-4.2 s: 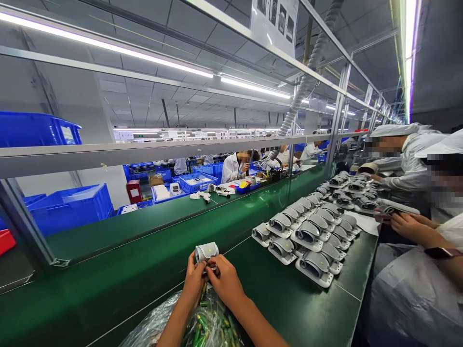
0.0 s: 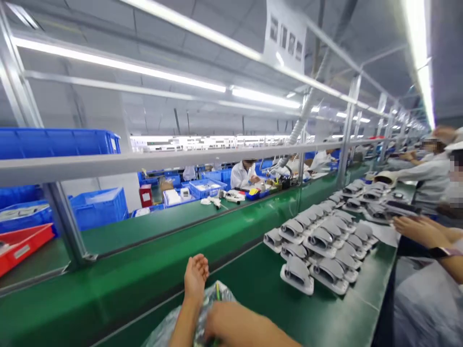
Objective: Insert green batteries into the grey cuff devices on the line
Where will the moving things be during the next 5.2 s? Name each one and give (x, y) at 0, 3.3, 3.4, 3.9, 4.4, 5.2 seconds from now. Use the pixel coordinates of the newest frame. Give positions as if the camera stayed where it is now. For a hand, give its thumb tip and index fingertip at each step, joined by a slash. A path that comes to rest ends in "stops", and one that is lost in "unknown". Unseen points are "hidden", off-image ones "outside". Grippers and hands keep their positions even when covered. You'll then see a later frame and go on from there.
grey cuff device: hidden (225, 245) (229, 246) (231, 253) (225, 256) (226, 253)

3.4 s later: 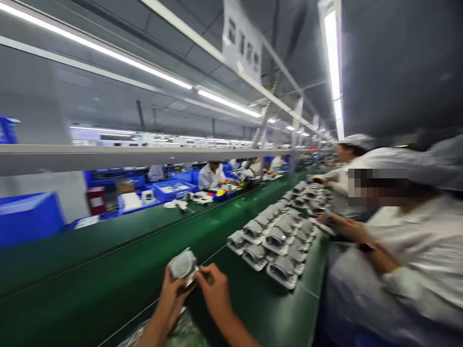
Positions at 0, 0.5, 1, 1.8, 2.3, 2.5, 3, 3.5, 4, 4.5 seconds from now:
grey cuff device: (183, 265) (186, 274) (178, 279) (179, 275) (177, 275) (177, 276) (184, 273) (189, 272) (190, 273) (190, 276)
green battery: hidden hidden hidden hidden (203, 272) (199, 274) (194, 279) (194, 285) hidden hidden
left hand: (185, 276)/(175, 261) (181, 286)/(178, 266) (177, 291)/(173, 269) (183, 292)/(176, 271) (187, 285)/(172, 269) (187, 283)/(173, 269) (183, 296)/(177, 269) (186, 294)/(180, 266) (190, 287)/(182, 266) (188, 286)/(182, 266)
right hand: (195, 275)/(195, 275) (192, 282)/(195, 285) (189, 287)/(194, 297) (196, 293)/(185, 294) (199, 276)/(202, 270) (197, 277)/(199, 272) (196, 279)/(199, 275) (190, 287)/(192, 285) (190, 290)/(191, 289) (202, 273)/(202, 277)

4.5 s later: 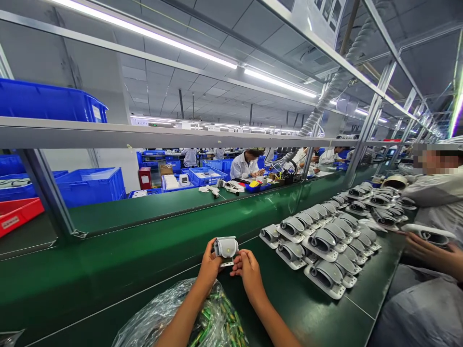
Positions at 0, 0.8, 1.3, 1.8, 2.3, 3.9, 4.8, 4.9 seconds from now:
grey cuff device: (226, 249) (237, 253) (239, 255) (233, 255) (263, 250) (233, 261) stops
left hand: (226, 256)/(219, 238) (228, 253)/(226, 245) (232, 258)/(232, 251) (228, 249)/(228, 255) (206, 247)/(218, 247) (227, 248)/(230, 252) (228, 250)/(229, 248) (226, 248)/(225, 245)
right hand: (239, 249)/(238, 253) (245, 244)/(239, 247) (245, 246)/(241, 250) (245, 245)/(239, 240) (239, 253)/(252, 243) (236, 250)/(232, 252) (241, 246)/(234, 248) (242, 246)/(234, 248)

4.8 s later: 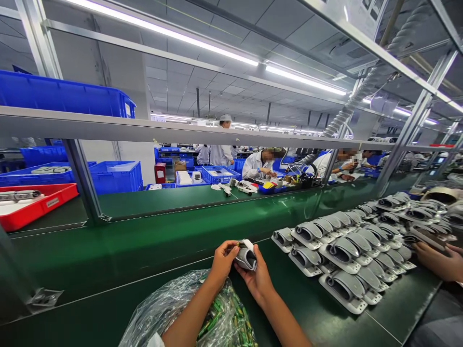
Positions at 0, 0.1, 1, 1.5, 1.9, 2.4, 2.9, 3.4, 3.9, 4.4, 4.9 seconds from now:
grey cuff device: (246, 255) (246, 257) (251, 254) (248, 255) (250, 257) (242, 273) (258, 271) (257, 272) (252, 273) (250, 252) (242, 255)
green battery: hidden hidden (251, 244) (246, 245) (248, 245) (237, 259) (250, 254) (249, 255) (245, 257) (250, 241) hidden
green battery: hidden (240, 244) (228, 246) (226, 244) (238, 245) (229, 240) (238, 238) (239, 238) (239, 238) hidden hidden
left hand: (240, 246)/(240, 245) (237, 245)/(236, 242) (232, 245)/(229, 240) (226, 238)/(225, 237) (233, 242)/(231, 241) (224, 235)/(229, 242) (236, 238)/(237, 243) (239, 238)/(238, 241) (239, 239)/(239, 238) (227, 236)/(226, 247) (234, 242)/(243, 243)
right hand: (253, 245)/(245, 246) (253, 245)/(245, 246) (259, 247)/(248, 247) (256, 247)/(245, 248) (252, 252)/(241, 249) (242, 255)/(223, 269) (260, 251)/(233, 272) (259, 251)/(230, 274) (256, 254)/(231, 272) (259, 243)/(242, 247) (249, 244)/(238, 251)

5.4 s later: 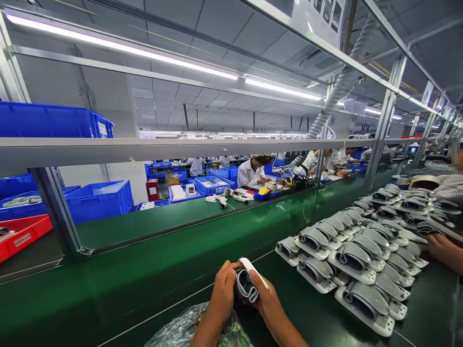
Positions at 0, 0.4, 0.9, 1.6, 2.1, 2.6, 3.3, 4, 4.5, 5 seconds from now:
grey cuff device: (247, 281) (249, 286) (256, 284) (250, 281) (251, 281) (269, 269) (269, 279) (255, 280) (250, 283) (250, 287)
left hand: (235, 267)/(244, 266) (233, 265)/(245, 274) (240, 271)/(251, 264) (248, 272)/(249, 268) (247, 275)/(246, 275) (236, 276)/(235, 261) (238, 267)/(240, 267) (241, 272)/(235, 261) (240, 271)/(240, 268) (242, 272)/(240, 276)
right hand: (250, 269)/(241, 270) (249, 275)/(242, 272) (260, 273)/(251, 280) (252, 271)/(244, 272) (254, 268)/(251, 278) (280, 261)/(265, 265) (276, 266)/(262, 274) (264, 264)/(251, 272) (257, 267)/(247, 275) (255, 275)/(252, 280)

